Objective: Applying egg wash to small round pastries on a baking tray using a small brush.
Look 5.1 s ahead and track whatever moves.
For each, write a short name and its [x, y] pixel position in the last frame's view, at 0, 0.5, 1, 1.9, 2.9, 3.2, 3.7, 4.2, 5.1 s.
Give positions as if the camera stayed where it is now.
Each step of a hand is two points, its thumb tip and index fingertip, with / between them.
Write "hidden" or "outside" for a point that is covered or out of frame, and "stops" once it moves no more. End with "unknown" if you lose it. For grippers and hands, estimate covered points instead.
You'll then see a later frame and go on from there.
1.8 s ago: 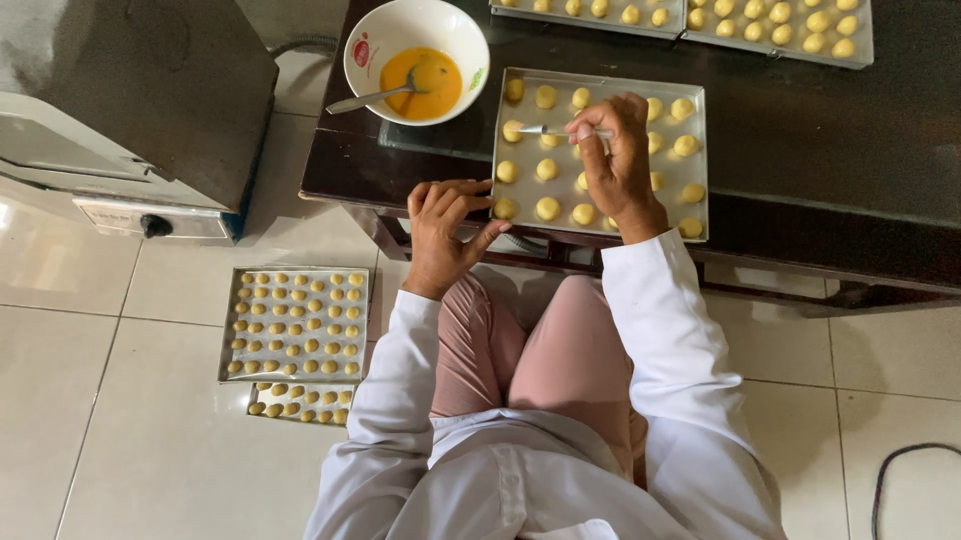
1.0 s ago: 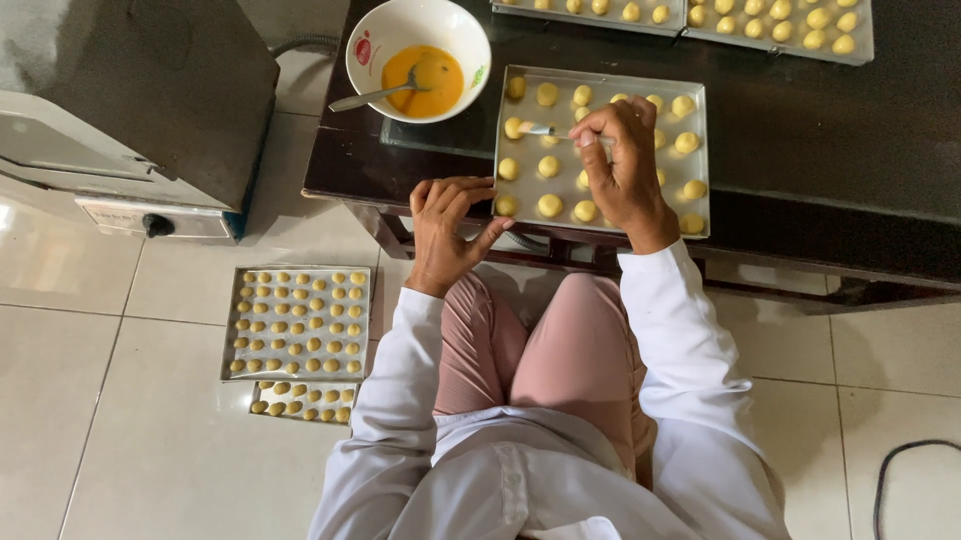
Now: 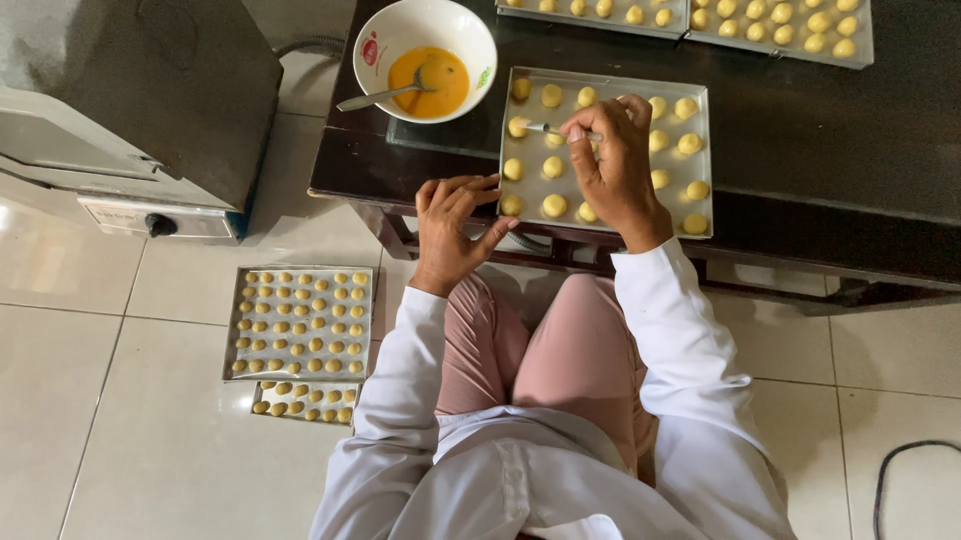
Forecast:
small pastry brush: [568, 131] [573, 105] [487, 75] [567, 167] [560, 185] [575, 169] [564, 178] [576, 164] [509, 76]
left hand: [518, 221]/[500, 196] [518, 219]/[502, 186] [517, 217]/[510, 181] [514, 226]/[499, 204] [486, 331]/[459, 295] [479, 326]/[458, 293] [479, 319]/[435, 290] stops
right hand: [571, 129]/[565, 132] [597, 106]/[588, 105] [492, 63]/[489, 62] [594, 158]/[584, 160] [580, 187]/[570, 190] [600, 178]/[586, 180] [581, 174]/[570, 181] [600, 159]/[585, 164] [518, 67]/[516, 68]

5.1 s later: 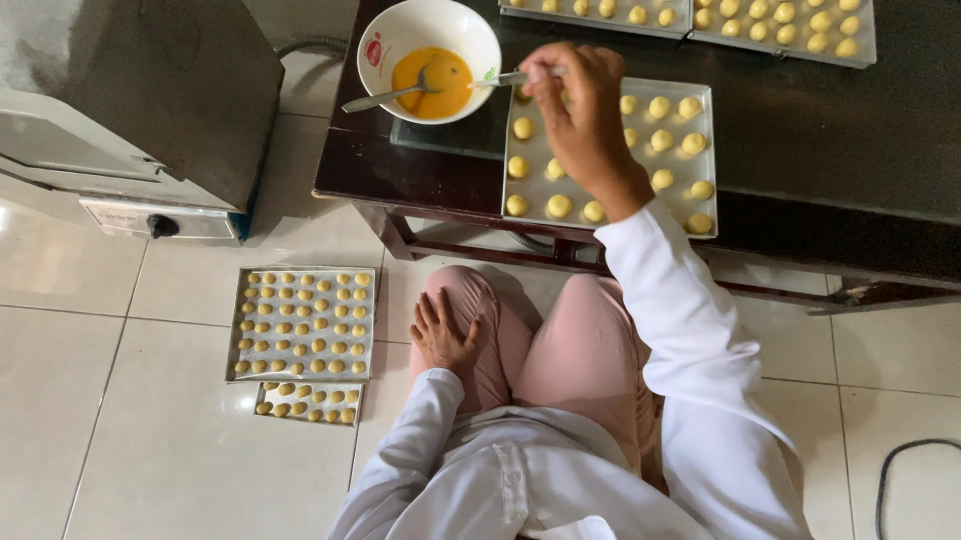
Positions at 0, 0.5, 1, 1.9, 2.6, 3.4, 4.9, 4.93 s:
small pastry brush: [517, 78] [502, 62] [576, 40] [575, 87] [569, 130] [563, 125] [529, 65] [530, 66]
right hand: [527, 70]/[524, 70] [517, 33]/[519, 42] [619, 13]/[606, 26] [588, 85]/[585, 85] [576, 128]/[571, 128] [581, 127]/[573, 125] [547, 44]/[550, 55] [553, 44]/[555, 55]

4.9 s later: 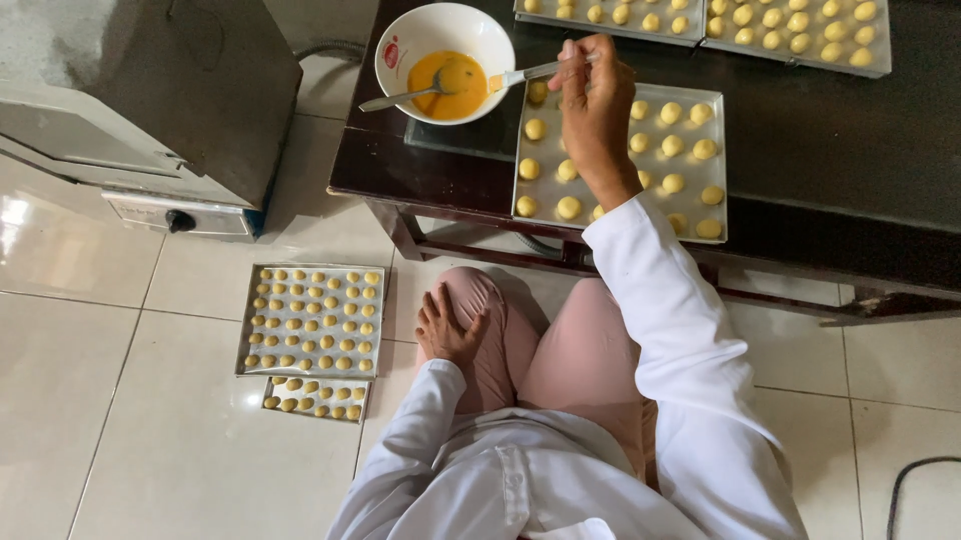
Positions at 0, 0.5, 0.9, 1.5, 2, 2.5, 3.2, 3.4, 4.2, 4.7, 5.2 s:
small pastry brush: [542, 71] [587, 146] [573, 178] [580, 187] [579, 219] [579, 220] [573, 221] [574, 220] [575, 208] [493, 75] [540, 55]
right hand: [565, 50]/[567, 60] [624, 133]/[617, 131] [589, 180]/[582, 177] [601, 191]/[592, 190] [605, 228]/[593, 224] [602, 227]/[590, 225] [594, 227]/[583, 227] [599, 223]/[590, 225] [596, 197]/[588, 204] [489, 60]/[492, 62] [569, 17]/[569, 33]

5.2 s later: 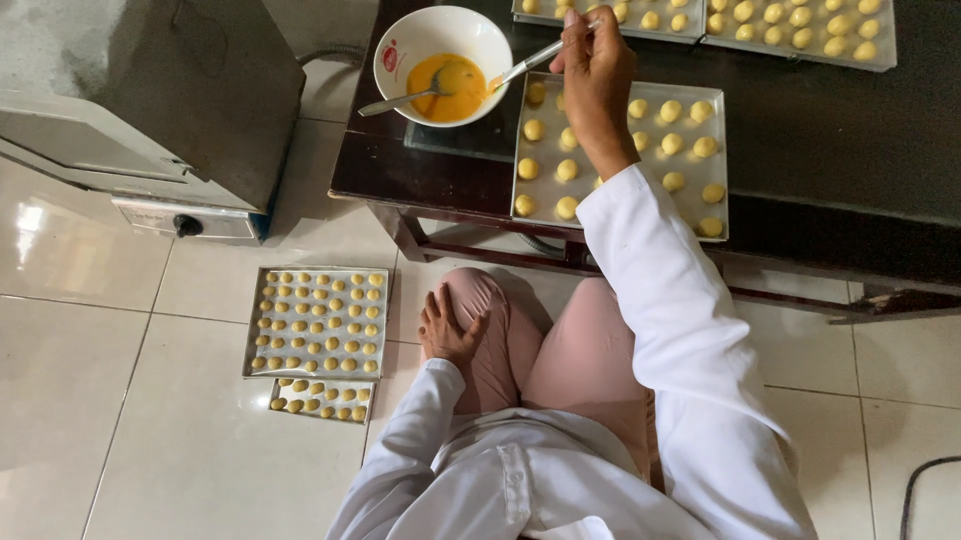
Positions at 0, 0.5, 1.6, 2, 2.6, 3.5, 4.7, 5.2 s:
small pastry brush: [542, 56] [624, 59] [605, 102] [621, 93] [617, 98] [608, 94] [580, 70] [619, 133]
right hand: [570, 18]/[570, 34] [673, 32]/[660, 40] [618, 103]/[615, 100] [643, 91]/[635, 88] [641, 90]/[632, 92] [629, 83]/[619, 84] [620, 46]/[611, 53] [638, 136]/[634, 130]

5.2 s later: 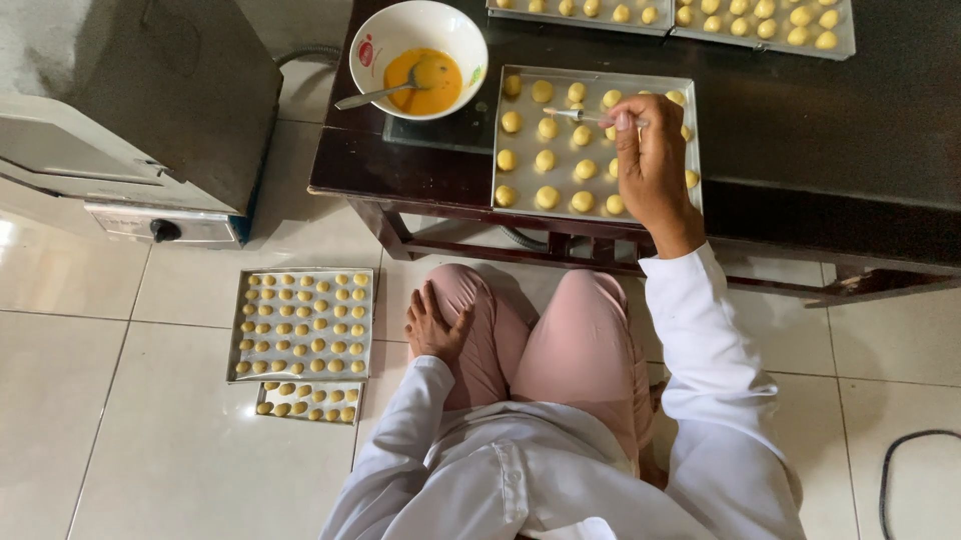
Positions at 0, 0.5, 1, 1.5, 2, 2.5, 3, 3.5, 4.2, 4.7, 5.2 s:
small pastry brush: [595, 117] [601, 128] [590, 140] [569, 135] [591, 124] [580, 127] [593, 127] [540, 78] [509, 59] [606, 79] [588, 142]
right hand: [613, 119]/[609, 113] [625, 132]/[614, 130] [611, 139]/[604, 141] [583, 134]/[578, 135] [611, 125]/[604, 122] [595, 126]/[590, 124] [615, 127]/[606, 123] [559, 72]/[557, 69] [525, 34]/[528, 46] [639, 63]/[637, 65] [606, 152]/[599, 148]

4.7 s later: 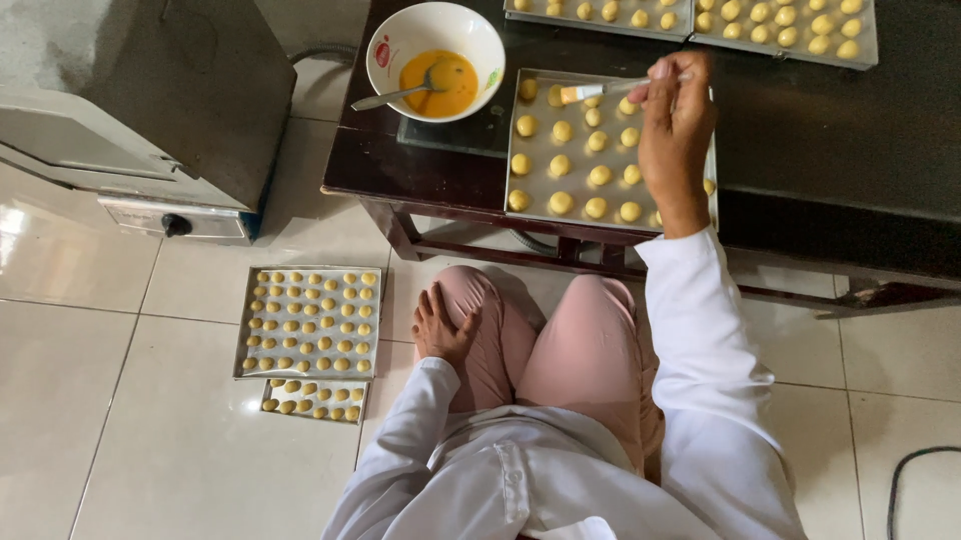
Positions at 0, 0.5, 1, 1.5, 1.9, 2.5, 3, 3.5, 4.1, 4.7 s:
small pastry brush: [625, 85] [604, 148] [597, 133] [615, 143] [608, 177] [617, 176] [606, 168] [619, 167] [609, 177] [607, 163]
right hand: [659, 70]/[656, 72] [623, 158]/[615, 154] [612, 136]/[604, 135] [635, 148]/[627, 150] [630, 175]/[621, 182] [639, 177]/[632, 182] [623, 163]/[616, 168] [643, 169]/[635, 175] [632, 171]/[622, 180] [629, 159]/[620, 167]

